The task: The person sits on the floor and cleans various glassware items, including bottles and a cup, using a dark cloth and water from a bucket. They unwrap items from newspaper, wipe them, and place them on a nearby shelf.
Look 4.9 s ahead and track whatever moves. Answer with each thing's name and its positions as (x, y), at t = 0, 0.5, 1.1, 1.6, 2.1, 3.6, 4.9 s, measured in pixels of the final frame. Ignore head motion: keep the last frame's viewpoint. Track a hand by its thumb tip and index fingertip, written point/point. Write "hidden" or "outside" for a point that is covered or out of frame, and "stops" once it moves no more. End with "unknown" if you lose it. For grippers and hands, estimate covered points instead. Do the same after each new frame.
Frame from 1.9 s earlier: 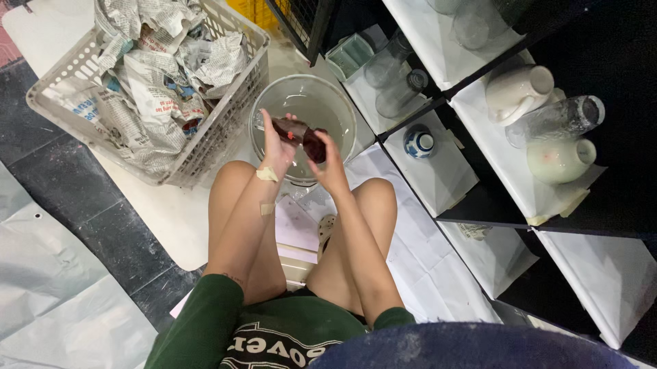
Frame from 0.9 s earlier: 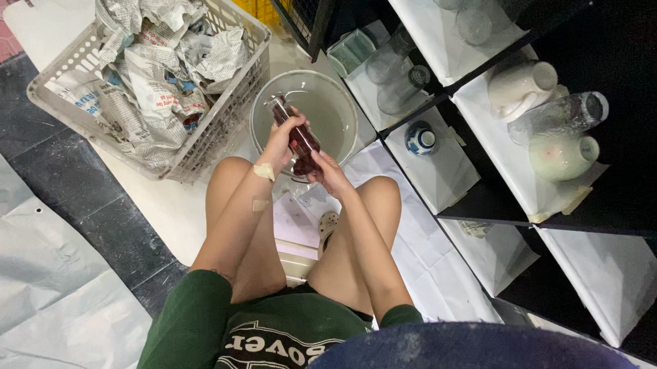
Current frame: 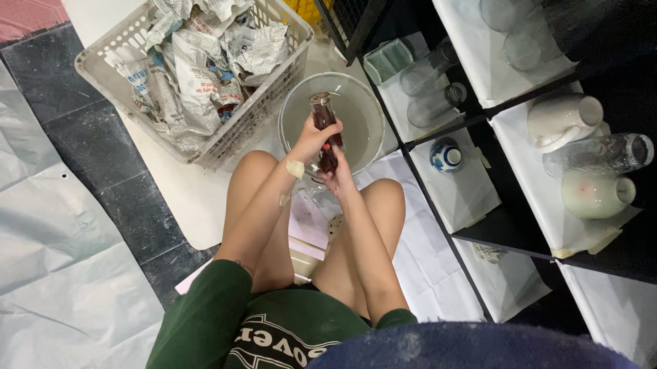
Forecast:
dark maroon cloth: (327, 146) (334, 132) (340, 130) (335, 130) (335, 132) (335, 132) (339, 142)
left hand: (339, 126)/(333, 117) (318, 112)/(321, 112) (319, 110)/(325, 110) (325, 112)/(328, 111) (326, 112)/(327, 110) (331, 118)/(328, 108) (332, 120)/(328, 112)
right hand: (336, 145)/(328, 155) (340, 143)/(342, 137) (355, 141)/(360, 128) (342, 144)/(344, 136) (357, 140)/(343, 139) (347, 143)/(349, 137) (358, 140)/(344, 135)

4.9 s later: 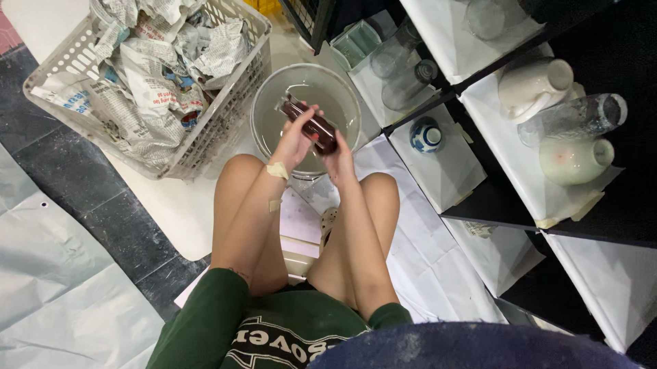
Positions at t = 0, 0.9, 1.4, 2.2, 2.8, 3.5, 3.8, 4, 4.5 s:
small clear glass bottle with red sticker: (305, 120) (297, 121) (285, 117) (291, 120) (295, 120) (287, 119) (294, 124) (293, 128) (295, 121)
dark maroon cloth: (320, 134) (320, 136) (350, 131) (317, 150) (339, 140) (340, 149) (338, 148) (324, 151) (318, 145)
left hand: (309, 112)/(305, 105) (298, 104)/(294, 102) (277, 100)/(289, 110) (283, 103)/(294, 118) (289, 102)/(287, 99) (280, 104)/(293, 112) (290, 110)/(297, 118) (291, 106)/(303, 116) (295, 109)/(294, 113)
right hand: (339, 130)/(325, 126) (341, 131)/(332, 133) (369, 130)/(352, 123) (320, 147)/(320, 140) (342, 135)/(347, 127) (360, 144)/(339, 134) (359, 139)/(338, 132) (334, 148)/(326, 133) (327, 143)/(327, 129)

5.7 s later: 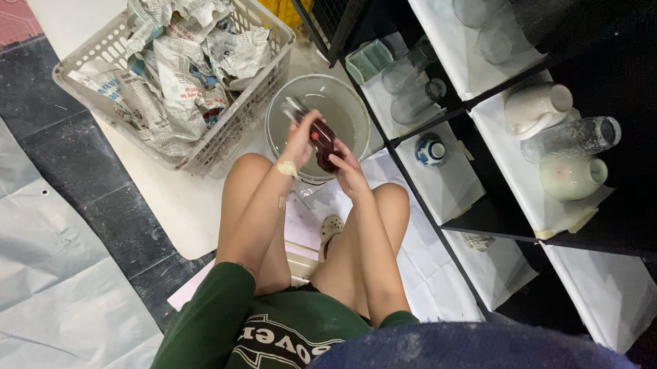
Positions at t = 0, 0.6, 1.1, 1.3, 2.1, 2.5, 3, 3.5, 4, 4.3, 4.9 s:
small clear glass bottle with red sticker: (307, 121) (310, 122) (304, 137) (283, 112) (289, 116) (305, 120) (382, 151) (463, 192) (454, 179) stops
dark maroon cloth: (324, 146) (321, 143) (319, 151) (334, 146) (317, 135) (315, 148) (337, 162) (336, 160) (350, 166) (345, 168) (351, 168)
left hand: (314, 114)/(314, 116) (322, 117)/(324, 120) (305, 120)/(306, 125) (289, 104)/(288, 107) (292, 104)/(287, 106) (301, 104)/(303, 115) (367, 141)/(378, 129) (440, 198)/(460, 187) (448, 189)/(453, 172) (443, 196)/(451, 161) (275, 117)/(270, 103)
right hand: (332, 156)/(333, 139) (324, 159)/(329, 136) (325, 155)/(325, 147) (367, 147)/(357, 141) (325, 123)/(321, 124) (317, 134)/(322, 137) (352, 147)/(353, 139) (342, 148)/(349, 150) (358, 155)/(362, 159) (351, 157)/(355, 159) (364, 154)/(361, 153)

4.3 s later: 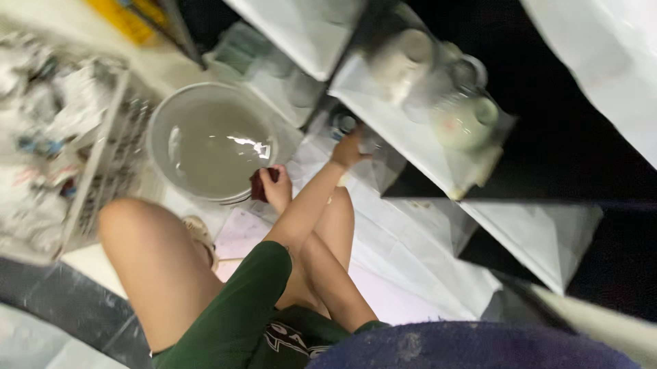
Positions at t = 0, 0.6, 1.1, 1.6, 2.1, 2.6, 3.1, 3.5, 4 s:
small clear glass bottle with red sticker: (366, 147) (346, 149) stops
dark maroon cloth: (262, 183) (272, 179) (266, 184) (257, 176) (249, 172) (251, 167) (270, 167) (259, 168) (254, 167)
small white bowl: hidden hidden hidden hidden hidden hidden hidden (183, 145) (243, 172)
small newspaper wrapper: hidden hidden hidden hidden hidden (21, 102) outside (186, 141) (244, 169)
large crumpled newspaper bundle: (26, 184) (26, 184) (27, 211) (41, 189) (29, 190) outside outside stops
left hand: (369, 164)/(361, 127) (158, 172)/(145, 159) (99, 199)/(90, 196) (128, 150)/(129, 143) (70, 103)/(61, 105) (5, 108)/(2, 105) outside (151, 147)/(175, 139) (233, 162)/(252, 169)
right hand: (261, 170)/(269, 170) (275, 160)/(274, 160) (265, 164)/(267, 165) (259, 158)/(262, 160) (251, 155)/(254, 156) (253, 161)/(262, 150) (281, 180)/(287, 167) (259, 174)/(268, 157) (239, 185)/(247, 153)

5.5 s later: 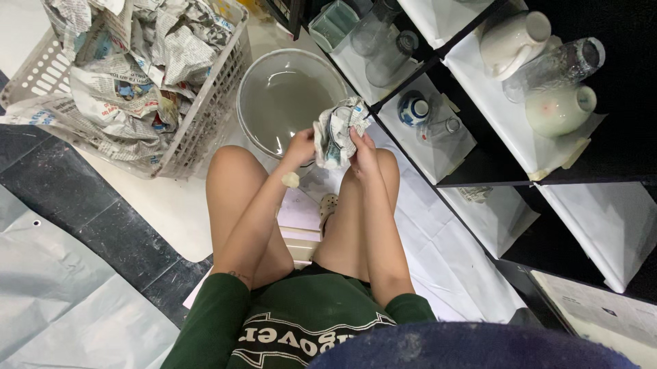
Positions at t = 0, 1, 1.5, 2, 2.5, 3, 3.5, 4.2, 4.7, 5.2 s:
dark maroon cloth: (332, 131) (332, 131) (332, 131) (332, 131) (330, 133) (336, 116) (309, 103) (309, 137) (326, 123) (322, 128)
small white bowl: (337, 136) (307, 111) (280, 116) (285, 108) (281, 105) (288, 115) (289, 106) (303, 129) (296, 116) (302, 117)
small newspaper wrapper: (340, 132) (342, 117) (304, 58) (103, 67) stops
left hand: (320, 134)/(320, 130) (295, 118)/(295, 114) (275, 122)/(273, 123) (281, 113)/(276, 105) (274, 115)/(274, 113) (278, 120)/(275, 115) (286, 121)/(284, 117) (294, 137)/(288, 122) (288, 124)/(284, 118) (295, 124)/(291, 113)
right hand: (353, 129)/(348, 123) (354, 130)/(352, 126) (316, 93)/(337, 74) (209, 124)/(194, 108) (329, 148)/(337, 130) (353, 113)/(350, 109) (340, 93)/(340, 88) (301, 137)/(312, 128) (333, 114)/(324, 117) (319, 123)/(319, 117)

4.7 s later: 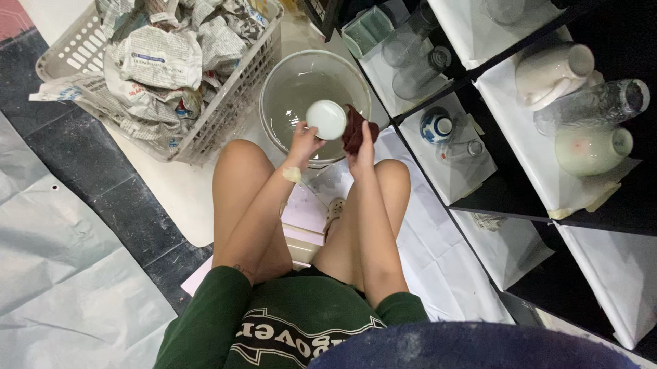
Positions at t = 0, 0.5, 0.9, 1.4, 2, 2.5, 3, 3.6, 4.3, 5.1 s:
dark maroon cloth: (357, 131) (353, 136) (343, 143) (349, 130) (345, 133) (355, 141) (349, 137) (360, 137) (338, 131) (363, 135)
small white bowl: (326, 120) (333, 122) (334, 117) (334, 123) (339, 132) (340, 117) (340, 139) (331, 129) (321, 134) (326, 123)
left hand: (318, 127)/(314, 120) (325, 128)/(323, 117) (326, 122)/(320, 112) (323, 123)/(326, 113) (332, 136)/(330, 119) (328, 124)/(323, 117) (327, 135)/(328, 126) (324, 131)/(321, 125) (319, 138)/(324, 127) (313, 120)/(320, 122)
right hand: (365, 123)/(354, 124) (350, 130)/(349, 124) (338, 132)/(338, 129) (336, 129)/(352, 119) (349, 138)/(355, 126) (351, 134)/(358, 127) (343, 144)/(353, 131) (368, 129)/(367, 124) (333, 144)/(350, 124) (369, 129)/(361, 126)

